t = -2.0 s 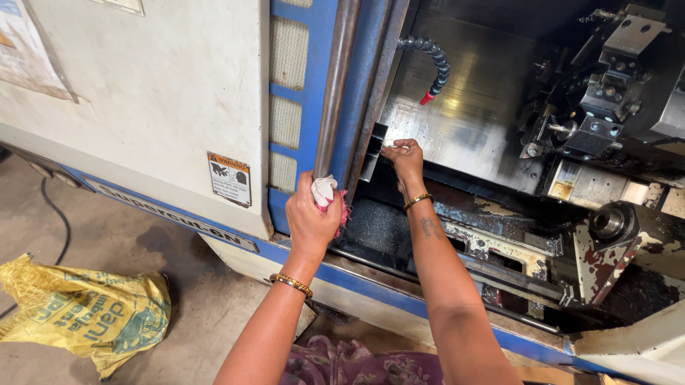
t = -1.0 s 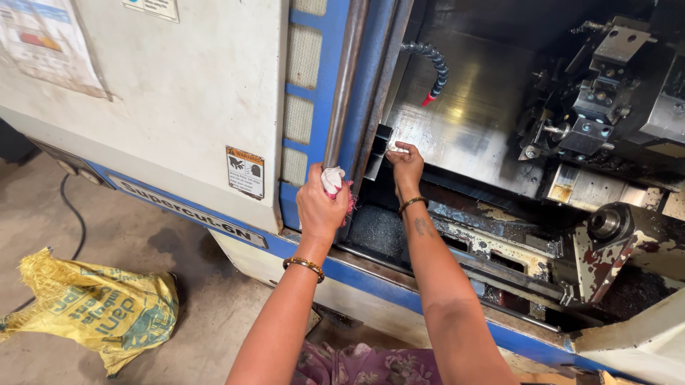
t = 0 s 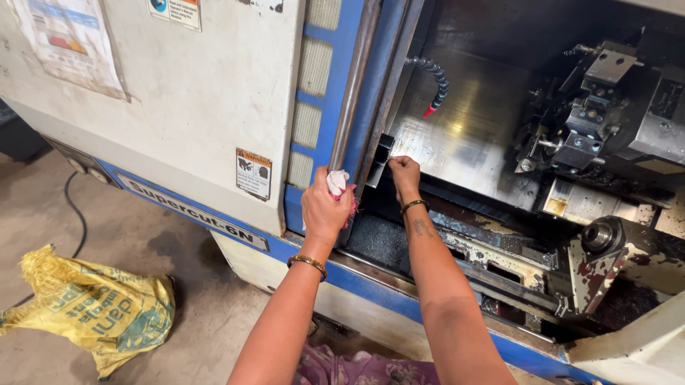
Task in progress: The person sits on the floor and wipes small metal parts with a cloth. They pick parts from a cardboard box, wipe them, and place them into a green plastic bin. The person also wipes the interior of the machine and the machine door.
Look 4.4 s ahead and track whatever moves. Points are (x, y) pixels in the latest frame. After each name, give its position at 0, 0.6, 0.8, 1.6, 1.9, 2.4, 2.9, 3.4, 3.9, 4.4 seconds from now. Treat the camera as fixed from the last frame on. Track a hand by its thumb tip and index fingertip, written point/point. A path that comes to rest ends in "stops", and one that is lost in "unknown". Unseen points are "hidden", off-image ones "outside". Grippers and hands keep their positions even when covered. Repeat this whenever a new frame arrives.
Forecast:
pink and white cloth: (340, 187) (339, 188) (339, 188) (340, 188) (339, 187) (340, 188) (336, 189) (334, 185) (329, 184) (360, 201)
blue sliding machine door: (334, 120) (332, 117) (333, 119) (332, 120) (332, 119) (332, 118) (330, 120) (326, 131) (315, 129) (331, 137)
left hand: (348, 182)/(331, 169) (346, 183)/(329, 169) (346, 183)/(329, 168) (347, 183)/(330, 169) (346, 182)/(330, 169) (346, 183)/(330, 169) (348, 184)/(329, 172) (346, 182)/(327, 170) (336, 178)/(323, 163) (365, 188)/(356, 180)
right hand: (390, 161)/(391, 162) (389, 161)/(391, 163) (389, 161)/(389, 162) (392, 158)/(394, 161) (390, 158)/(391, 160) (390, 159)/(391, 162) (396, 181)/(394, 182) (424, 224)/(423, 227) (643, 357)/(639, 349) outside

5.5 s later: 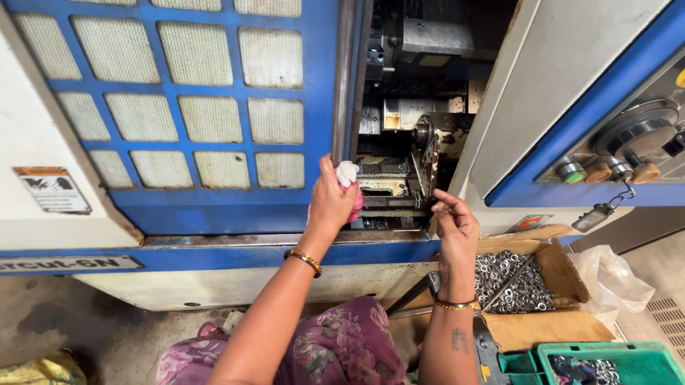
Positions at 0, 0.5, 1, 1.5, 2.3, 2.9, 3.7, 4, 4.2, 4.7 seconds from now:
pink and white cloth: (349, 184) (375, 184) (379, 184) (381, 180) (394, 181) (411, 185) (414, 186) (432, 186) (440, 192) (428, 197)
blue sliding machine door: (209, 115) (243, 103) (267, 107) (263, 112) (267, 103) (282, 105) (275, 108) (260, 115) stops
left hand: (356, 177)/(333, 154) (383, 175)/(362, 153) (384, 174)/(371, 154) (388, 172)/(369, 149) (401, 173)/(382, 150) (418, 177)/(400, 153) (422, 177)/(402, 153) (433, 185)/(414, 154) (446, 187)/(427, 151) (430, 190)/(418, 165)
right hand: (438, 209)/(438, 192) (508, 222)/(515, 209) (649, 217)/(654, 181) (606, 216)/(628, 192) (561, 220)/(578, 175) (522, 234)/(532, 216) (463, 238)/(467, 219) (454, 242)/(460, 221) (446, 254)/(453, 235) (441, 273)/(446, 244)

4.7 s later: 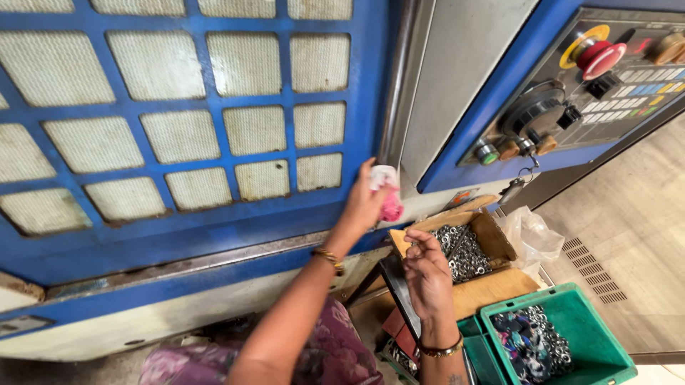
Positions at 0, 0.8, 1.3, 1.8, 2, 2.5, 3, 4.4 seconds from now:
pink and white cloth: (386, 190) (331, 309) (322, 347) (319, 342) (315, 336) (311, 329) (320, 345) (317, 343)
blue sliding machine door: (203, 128) (190, 191) stops
left hand: (388, 184)/(373, 160) (307, 286)/(334, 275) (316, 323)/(322, 313) (310, 317)/(317, 312) (307, 312)/(311, 305) (308, 316)/(302, 306) (308, 319)/(310, 312) (302, 318)/(315, 305)
right hand: (411, 261)/(412, 233) (328, 299)/(332, 258) (322, 333)/(321, 285) (316, 323)/(309, 301) (319, 315)/(310, 301) (323, 320)/(312, 297) (330, 315)/(330, 303) (313, 330)/(310, 317)

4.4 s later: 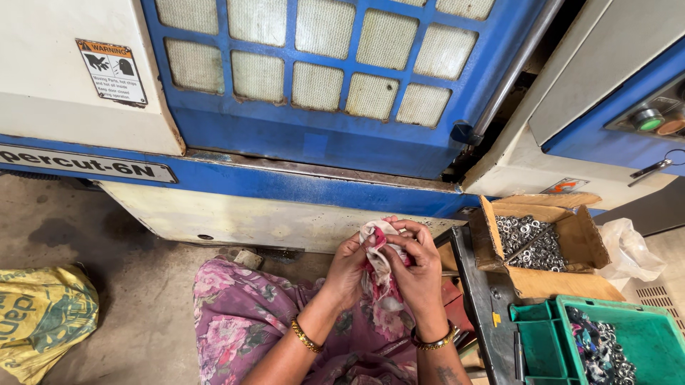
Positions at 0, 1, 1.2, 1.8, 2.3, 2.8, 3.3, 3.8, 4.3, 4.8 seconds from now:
left hand: (375, 235)/(388, 230) (387, 250)/(390, 237) (385, 251)/(389, 240) (387, 251)/(389, 242) (384, 247)/(388, 239) stops
right hand: (382, 250)/(383, 237) (394, 248)/(396, 240) (393, 248)/(396, 238) (392, 248)/(395, 240) (392, 248)/(393, 241) (394, 247)/(395, 237) (390, 249)/(393, 237) (389, 250)/(393, 241) (387, 252)/(394, 235) (391, 251)/(399, 233)

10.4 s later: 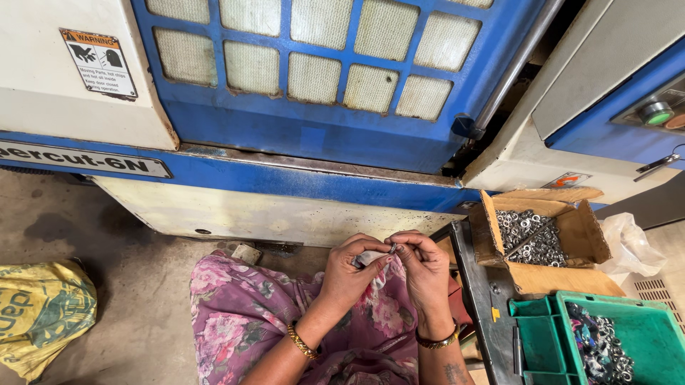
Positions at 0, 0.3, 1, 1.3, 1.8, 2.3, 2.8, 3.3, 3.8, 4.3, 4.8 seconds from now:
pink and white cloth: (374, 265) (373, 265) (372, 265) (411, 283) (482, 329) (474, 318) (481, 279) (462, 275) (449, 265) (456, 271) (457, 271)
small metal ring: (394, 248) (393, 247) (391, 246) (435, 256) (594, 311) hidden hidden hidden hidden hidden hidden
left hand: (389, 259)/(389, 250) (390, 258)/(388, 250) (388, 252)/(387, 243) (422, 270)/(433, 248) (497, 322)/(507, 318) (487, 305)/(493, 299) (488, 262)/(496, 246) (473, 279)/(471, 241) (452, 264)/(461, 243) (465, 269)/(469, 250) (467, 271)/(470, 252)
right hand: (398, 246)/(396, 238) (397, 245)/(395, 237) (394, 248)/(395, 239) (438, 257)/(440, 250) (599, 316)/(604, 311) outside (465, 302)/(465, 262) (452, 278)/(467, 250) (500, 268)/(495, 253) (549, 236)/(547, 227) (522, 231)/(521, 228)

